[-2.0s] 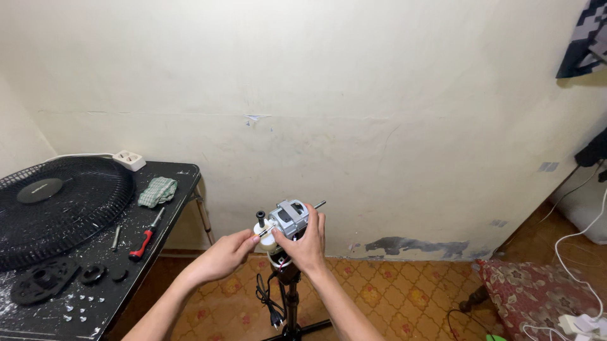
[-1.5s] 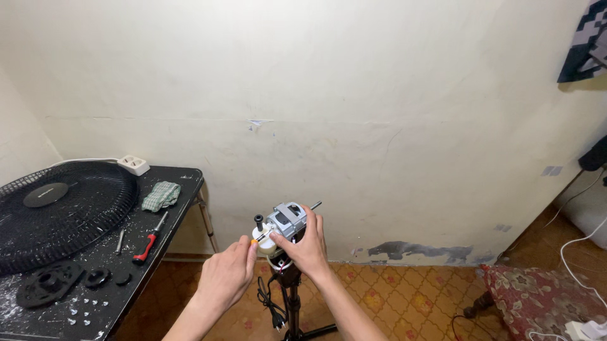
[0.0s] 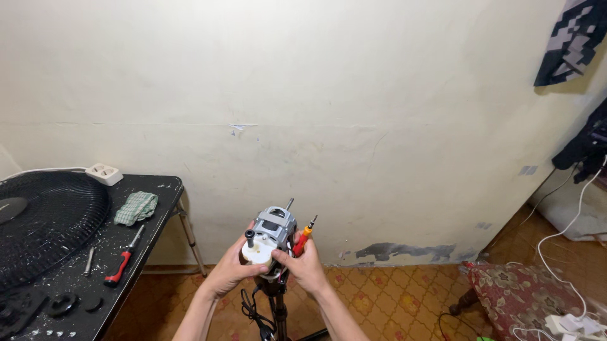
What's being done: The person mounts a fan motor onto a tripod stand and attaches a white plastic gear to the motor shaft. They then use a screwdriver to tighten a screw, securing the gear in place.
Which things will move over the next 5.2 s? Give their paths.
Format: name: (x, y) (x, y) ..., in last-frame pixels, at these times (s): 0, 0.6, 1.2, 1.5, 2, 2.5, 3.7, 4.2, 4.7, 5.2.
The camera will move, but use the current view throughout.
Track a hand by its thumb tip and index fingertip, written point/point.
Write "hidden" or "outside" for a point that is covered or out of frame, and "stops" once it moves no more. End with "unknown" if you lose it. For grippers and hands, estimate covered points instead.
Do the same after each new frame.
silver fan motor with white gearbox on black stand: (268, 236) (261, 237) (259, 236) (262, 239) (264, 244) (256, 237) (252, 237) (254, 241) (248, 243) (248, 241)
red and orange screwdriver: (303, 238) (290, 222) (300, 283) (292, 279) (291, 272) (297, 270) (277, 257) (286, 255) stops
left hand: (267, 269)/(255, 222) (283, 263)/(240, 230) (272, 272)/(238, 208) (269, 275)/(266, 222) (275, 279)/(267, 228) (272, 266)/(259, 222) (271, 262)/(256, 223) (279, 263)/(258, 229) (278, 259)/(253, 228) (279, 260)/(252, 228)
right hand: (275, 252)/(289, 242) (274, 238)/(275, 231) (284, 276)/(285, 279) (273, 280)/(267, 269) (277, 272)/(275, 282) (296, 278)/(298, 268) (279, 264)/(286, 256) (283, 252)/(292, 250) (290, 264)/(288, 249) (288, 247)/(286, 249)

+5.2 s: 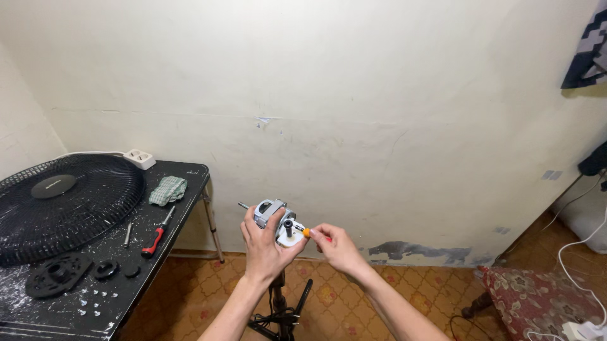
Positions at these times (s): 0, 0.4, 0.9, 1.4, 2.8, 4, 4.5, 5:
red and orange screwdriver: (310, 234) (310, 254) (301, 253) (303, 251) (292, 251) (313, 254) (312, 243) (313, 245)
left hand: (304, 240)/(282, 208) (290, 249)/(280, 209) (293, 250)/(277, 212) (298, 251)/(284, 215) (283, 275)/(263, 209) (292, 252)/(279, 210) (299, 249)/(288, 213) (300, 249)/(288, 212)
right hand: (312, 229)/(310, 231) (314, 257)/(313, 241) (295, 257)/(296, 264) (302, 249)/(303, 258) (289, 254)/(286, 263) (319, 255)/(313, 256) (312, 244)/(312, 239) (313, 244)/(312, 241)

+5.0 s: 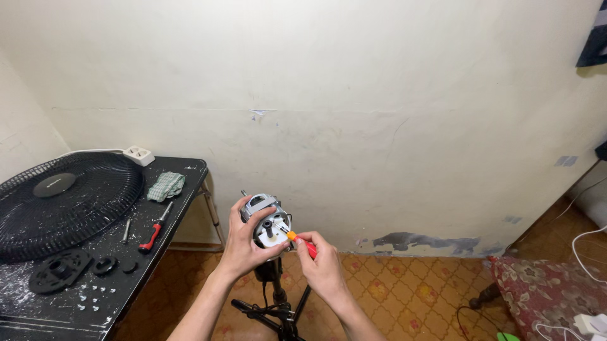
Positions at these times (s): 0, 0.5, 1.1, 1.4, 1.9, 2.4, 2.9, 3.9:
left hand: (286, 246)/(272, 209) (286, 247)/(273, 209) (286, 248)/(273, 210) (285, 247)/(273, 210) (288, 246)/(273, 210) (288, 245)/(272, 209) (288, 244)/(271, 209) (284, 238)/(288, 225)
right hand: (300, 241)/(299, 238) (300, 240)/(300, 239) (293, 244)/(293, 233) (297, 245)/(294, 228) (298, 234)/(302, 241) (308, 227)/(305, 223) (293, 236)/(300, 236) (291, 245)/(294, 226)

